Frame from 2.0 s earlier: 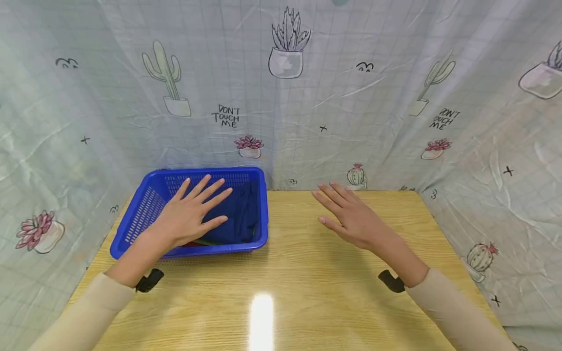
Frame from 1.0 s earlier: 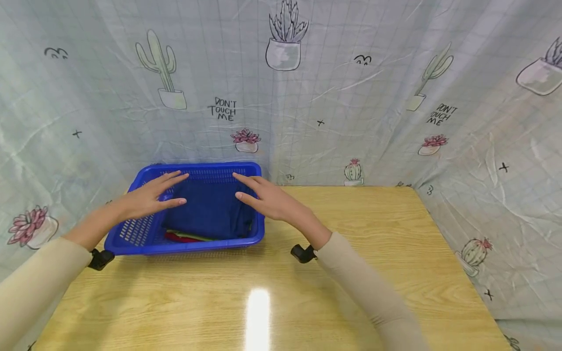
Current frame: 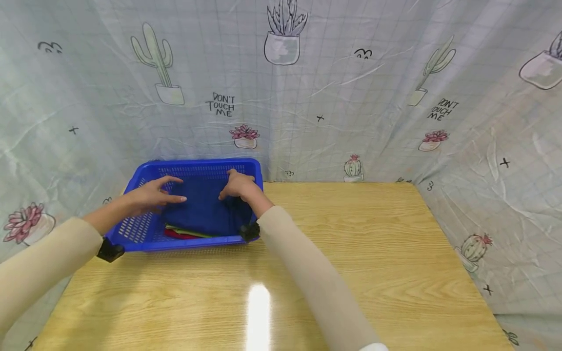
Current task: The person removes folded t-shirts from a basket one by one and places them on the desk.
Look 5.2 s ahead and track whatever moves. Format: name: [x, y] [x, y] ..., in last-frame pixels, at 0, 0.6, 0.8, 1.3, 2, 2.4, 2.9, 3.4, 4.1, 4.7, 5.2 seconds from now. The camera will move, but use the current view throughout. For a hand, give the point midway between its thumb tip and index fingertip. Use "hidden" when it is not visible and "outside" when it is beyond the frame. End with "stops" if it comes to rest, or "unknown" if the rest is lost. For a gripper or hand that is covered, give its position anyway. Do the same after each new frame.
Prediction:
folded navy blue t-shirt: [206, 206] [205, 206] [201, 204] [195, 202] [196, 196] [194, 189] [194, 182] [199, 175] [211, 170] [230, 168] [250, 168]
left hand: [181, 191] [189, 201] [183, 195] [176, 196] [176, 186] [176, 180] [177, 171] [179, 165] [188, 160] [200, 158] [217, 159]
right hand: [222, 185] [217, 194] [210, 187] [208, 186] [209, 177] [209, 172] [211, 163] [217, 159] [229, 155] [253, 150] [273, 150]

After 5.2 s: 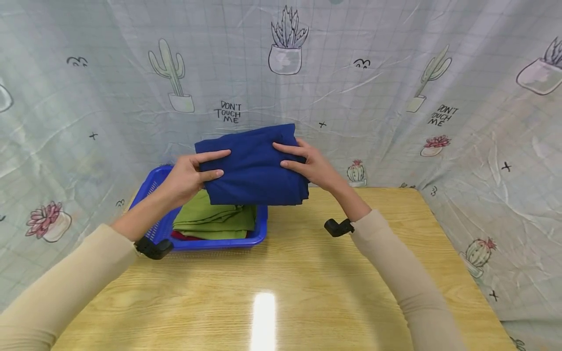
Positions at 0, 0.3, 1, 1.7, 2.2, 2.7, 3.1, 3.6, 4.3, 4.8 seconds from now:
folded navy blue t-shirt: [252, 168] [264, 170] [291, 170] [320, 173] [328, 175] [330, 182] [325, 192] [327, 198] stops
left hand: [223, 161] [234, 163] [261, 164] [288, 170] [299, 174] [302, 178] [297, 186] [300, 189] [299, 193] [303, 185]
right hand: [276, 153] [288, 156] [314, 158] [339, 163] [347, 167] [347, 173] [341, 184] [340, 189] [338, 193] [337, 193]

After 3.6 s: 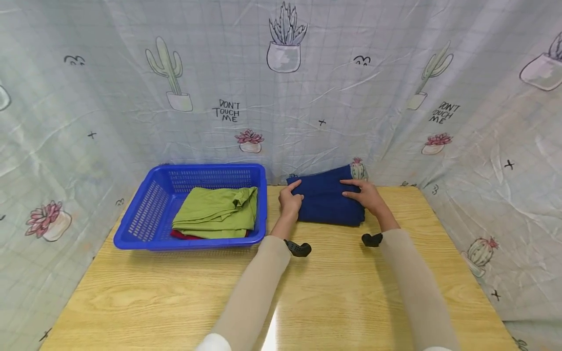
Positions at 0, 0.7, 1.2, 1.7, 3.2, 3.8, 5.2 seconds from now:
folded navy blue t-shirt: [327, 197] [327, 199] [327, 202] [318, 206] stops
folded green t-shirt: [217, 212] [217, 212] [217, 212] [217, 212] [211, 211] [198, 209] [194, 197]
left hand: [299, 189] [299, 192] [303, 184] [299, 159] [190, 194] [175, 184] [179, 179]
right hand: [340, 188] [338, 192] [337, 192] [320, 178] [229, 195] [223, 186] [208, 176]

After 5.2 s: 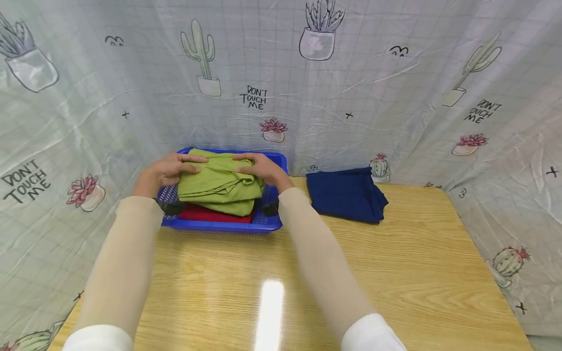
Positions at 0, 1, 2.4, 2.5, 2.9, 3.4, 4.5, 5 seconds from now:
folded green t-shirt: [220, 181] [237, 163] [304, 187] [308, 188] [332, 199] [369, 211] [417, 237] [426, 239]
left hand: [203, 164] [213, 151] [279, 173] [284, 175] [308, 189] [344, 205] [386, 230] [395, 232]
right hand: [232, 163] [251, 149] [323, 181] [327, 183] [349, 191] [391, 199] [436, 216] [445, 219]

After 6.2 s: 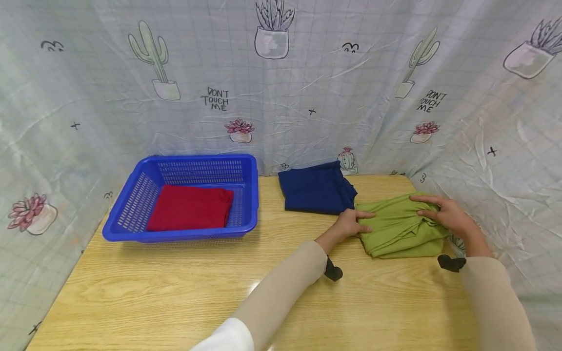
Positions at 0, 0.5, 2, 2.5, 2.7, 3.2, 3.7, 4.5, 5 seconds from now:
left hand: [373, 223] [372, 222] [349, 202] [317, 192] [301, 187] [251, 175] [208, 171] [173, 164] [168, 165]
right hand: [413, 205] [408, 209] [387, 203] [360, 198] [347, 198] [322, 195] [291, 193] [244, 181] [217, 170]

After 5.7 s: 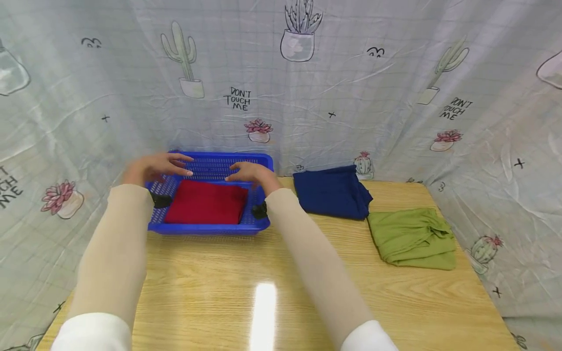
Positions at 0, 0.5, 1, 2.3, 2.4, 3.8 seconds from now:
folded red t-shirt: [207, 203] [207, 203] [215, 194] [217, 193] [217, 192] [216, 188]
left hand: [189, 168] [193, 188] unknown
right hand: [225, 176] [227, 191] [232, 183] [225, 183] [225, 182] [227, 178]

